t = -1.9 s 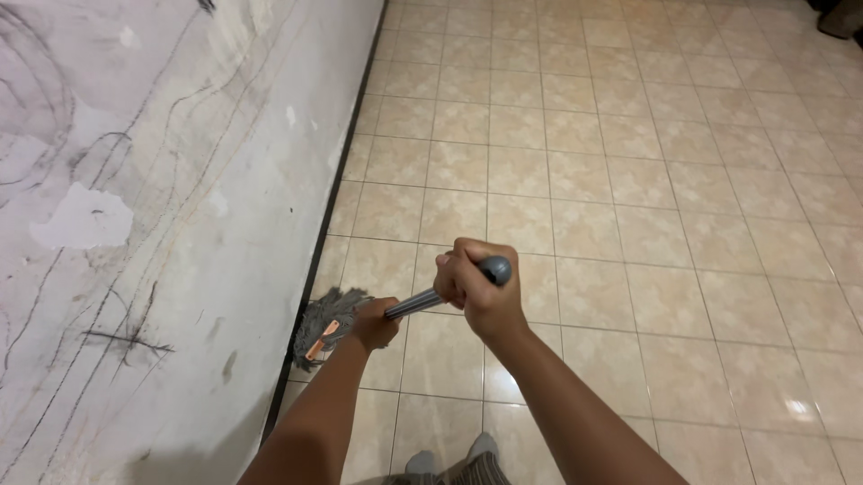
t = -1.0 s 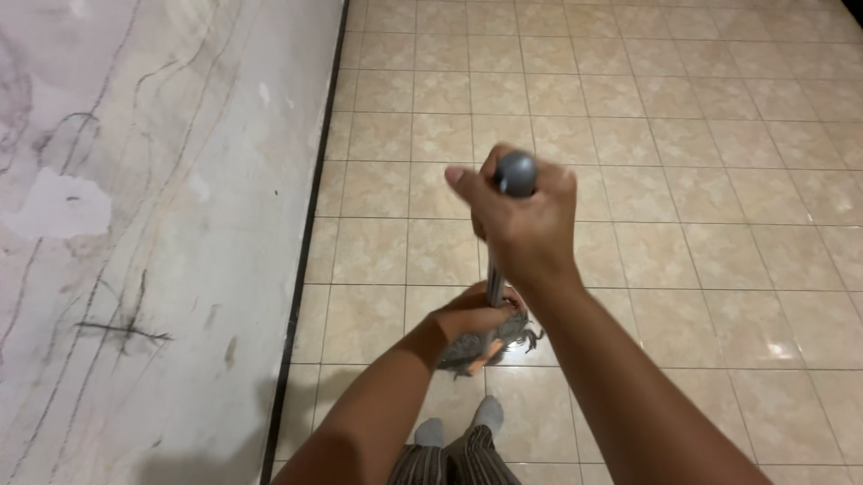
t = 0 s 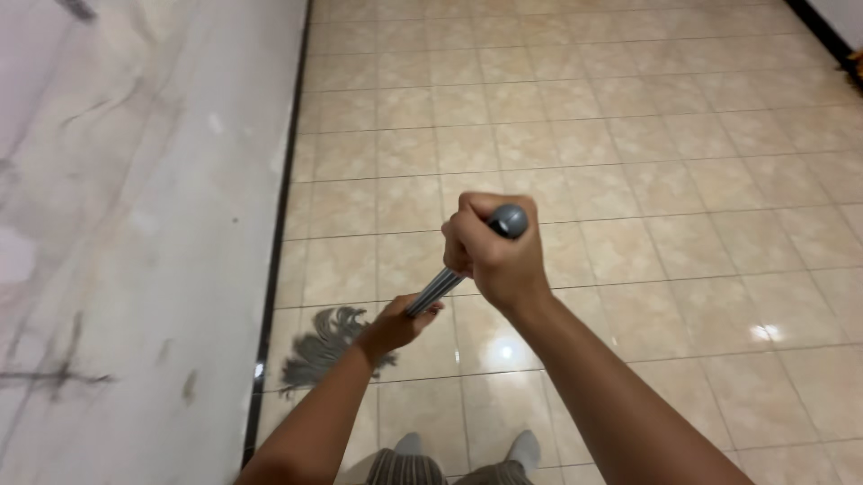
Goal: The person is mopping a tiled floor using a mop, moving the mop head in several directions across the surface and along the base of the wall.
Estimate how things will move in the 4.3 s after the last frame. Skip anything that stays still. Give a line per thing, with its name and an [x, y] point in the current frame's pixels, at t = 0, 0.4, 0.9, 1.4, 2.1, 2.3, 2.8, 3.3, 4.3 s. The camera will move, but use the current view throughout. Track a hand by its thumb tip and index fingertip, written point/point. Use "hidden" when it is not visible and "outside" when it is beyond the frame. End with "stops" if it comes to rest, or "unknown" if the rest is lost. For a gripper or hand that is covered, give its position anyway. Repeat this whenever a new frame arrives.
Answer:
grey string mop: [413, 310] [524, 315] [530, 287] [430, 284] [604, 272] [608, 291] [543, 256] [521, 246] [627, 231]
left hand: [435, 313]/[440, 309] [537, 324]/[538, 320] [531, 298]/[523, 310] [422, 290]/[421, 287] [601, 288]/[601, 288] [641, 281]/[629, 278] [522, 267]/[522, 271] [498, 259]/[503, 261] [624, 244]/[615, 249]
right hand: [459, 217]/[487, 247] [520, 215]/[549, 246] [560, 187]/[588, 209] [500, 233]/[523, 253] [637, 178]/[665, 206] [625, 196]/[650, 217] [618, 157]/[634, 174] [637, 163]/[651, 189] [647, 137]/[672, 149]

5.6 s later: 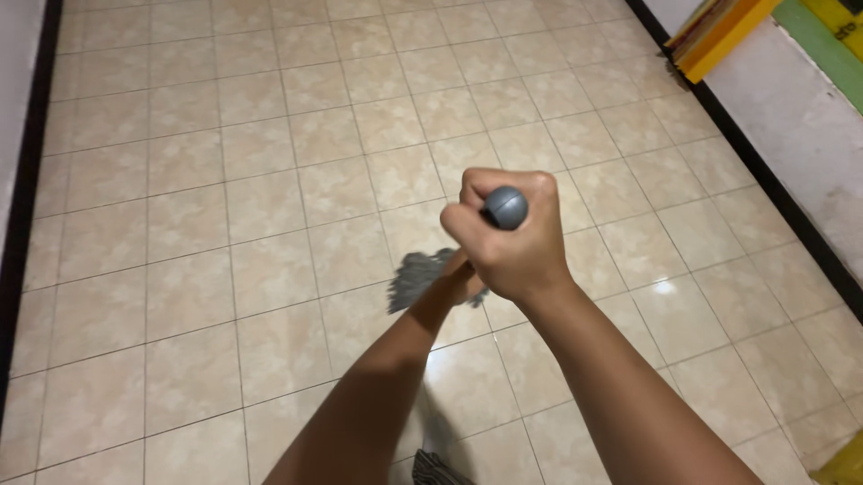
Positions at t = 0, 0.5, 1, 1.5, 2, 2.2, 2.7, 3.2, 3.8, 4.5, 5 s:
grey string mop: [458, 269] [461, 269] [336, 299] [352, 300] [452, 302] [424, 353] [305, 325] [227, 346] [367, 328] [329, 349] [275, 359]
left hand: [512, 250]/[511, 254] [481, 272]/[483, 271] [364, 304]/[347, 307] [389, 307]/[383, 322] [494, 305]/[500, 306] [473, 307]/[480, 306] [357, 310]/[352, 329] [266, 335]/[269, 337] [417, 327]/[423, 332] [379, 343]/[376, 357] [306, 351]/[311, 356]
right hand: [463, 211]/[494, 234] [459, 196]/[475, 217] [340, 201]/[364, 221] [384, 192]/[407, 221] [377, 191]/[414, 239] [314, 232]/[362, 270] [188, 175]/[230, 233] [226, 240]/[232, 287] [305, 198]/[341, 259] [219, 249]/[246, 280] [290, 270]/[290, 303]

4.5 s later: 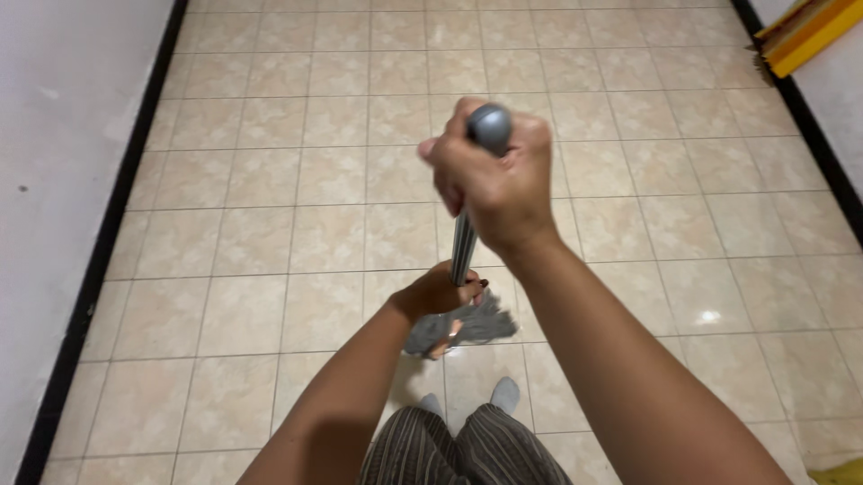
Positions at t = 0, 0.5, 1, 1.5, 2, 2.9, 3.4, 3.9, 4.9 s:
grey string mop: [460, 278] [391, 285] [522, 269] [634, 318] [590, 271] [592, 258] [635, 295] [585, 251] [686, 271]
left hand: [479, 288]/[473, 302] [397, 289]/[399, 295] [523, 277]/[523, 274] [657, 290]/[653, 289] [575, 282]/[556, 293] [567, 274]/[574, 274] [670, 267]/[668, 274] [572, 258]/[552, 274] [719, 247]/[720, 251]
right hand: [433, 142]/[458, 176] [458, 186]/[456, 218] [643, 149]/[649, 191] [683, 206]/[716, 239] [703, 140]/[724, 172] [764, 139]/[768, 178] [685, 222]/[711, 241] [765, 155]/[767, 181] [726, 204]/[747, 222]

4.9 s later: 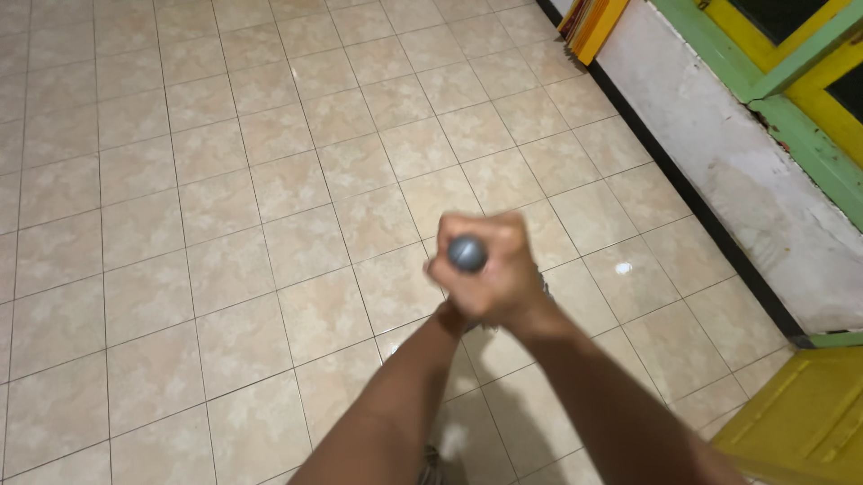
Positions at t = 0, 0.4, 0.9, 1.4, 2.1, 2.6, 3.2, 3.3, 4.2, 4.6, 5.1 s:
grey string mop: [472, 307] [417, 263] [328, 279] [444, 213] [477, 218] [341, 275] [483, 243] [496, 280] [359, 305] [403, 300] [532, 288]
left hand: [517, 263]/[524, 263] [439, 260]/[423, 272] [345, 279]/[336, 280] [458, 221]/[461, 222] [488, 233]/[476, 239] [358, 282]/[352, 293] [513, 255]/[507, 262] [533, 252]/[531, 257] [372, 310]/[366, 315] [422, 298]/[423, 301] [557, 272]/[558, 264]
right hand: [439, 259]/[459, 273] [417, 176]/[432, 193] [363, 228]/[379, 241] [483, 141]/[502, 158] [503, 113]/[519, 133] [377, 181]/[395, 201] [454, 130]/[469, 163] [454, 175]/[478, 193] [392, 204]/[401, 222] [453, 201]/[468, 224] [525, 191]/[542, 215]

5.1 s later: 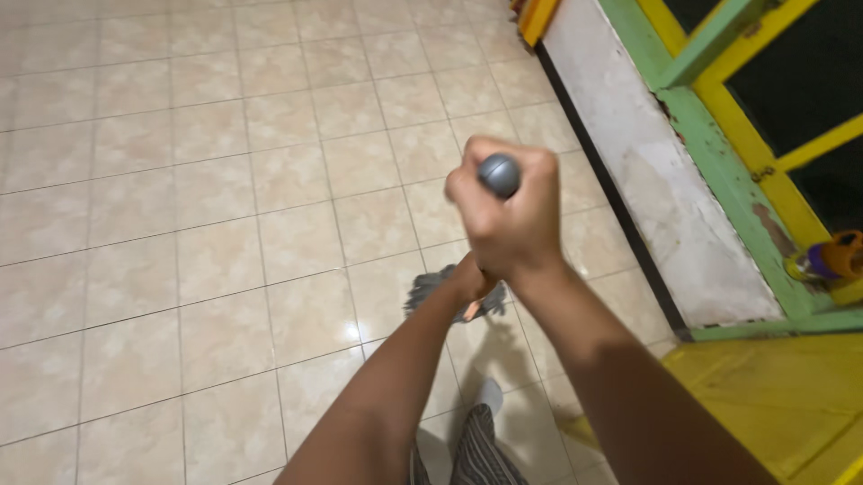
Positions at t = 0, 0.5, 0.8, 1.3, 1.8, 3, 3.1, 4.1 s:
grey string mop: [480, 279] [450, 275] [365, 281] [381, 266] [482, 283] [392, 251] [410, 248] [607, 223]
left hand: [513, 265]/[517, 257] [467, 282]/[458, 283] [381, 289]/[373, 290] [400, 269]/[401, 268] [533, 246]/[541, 241] [410, 252]/[403, 253] [423, 251]/[419, 252] [589, 251]/[571, 252]
right hand: [462, 171]/[478, 199] [419, 187]/[441, 203] [395, 198]/[402, 215] [431, 180]/[444, 207] [467, 199]/[496, 219] [460, 189]/[477, 203] [478, 181]/[496, 195] [740, 123]/[760, 146]

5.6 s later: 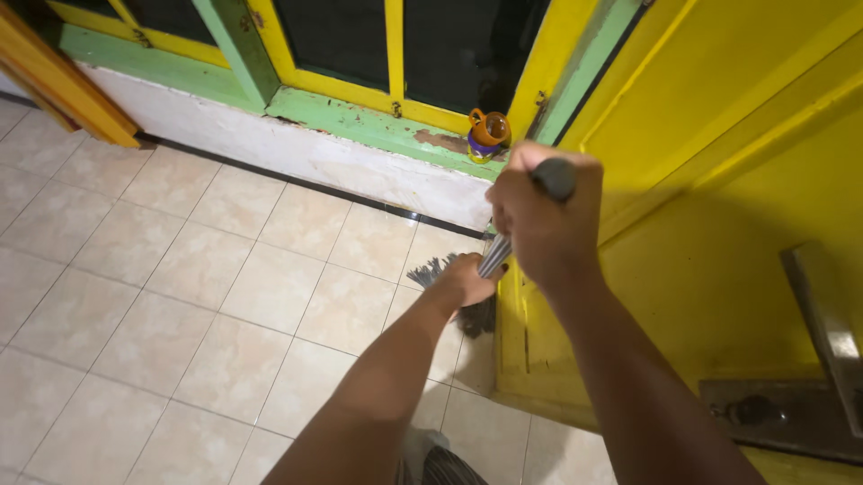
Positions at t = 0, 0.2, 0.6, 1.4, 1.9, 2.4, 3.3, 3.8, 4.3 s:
grey string mop: [487, 269] [447, 292] [355, 359] [492, 306] [435, 361] outside outside outside outside
left hand: [499, 272]/[488, 281] [467, 286]/[454, 291] [380, 333]/[370, 341] [519, 285]/[490, 277] [455, 321]/[439, 320] [328, 446]/[328, 457] [405, 419]/[411, 420] [406, 423]/[408, 426] outside
right hand: [501, 183]/[512, 208] [470, 207]/[498, 236] [364, 281]/[392, 310] [482, 296]/[512, 320] [364, 396]/[403, 398] outside outside outside outside

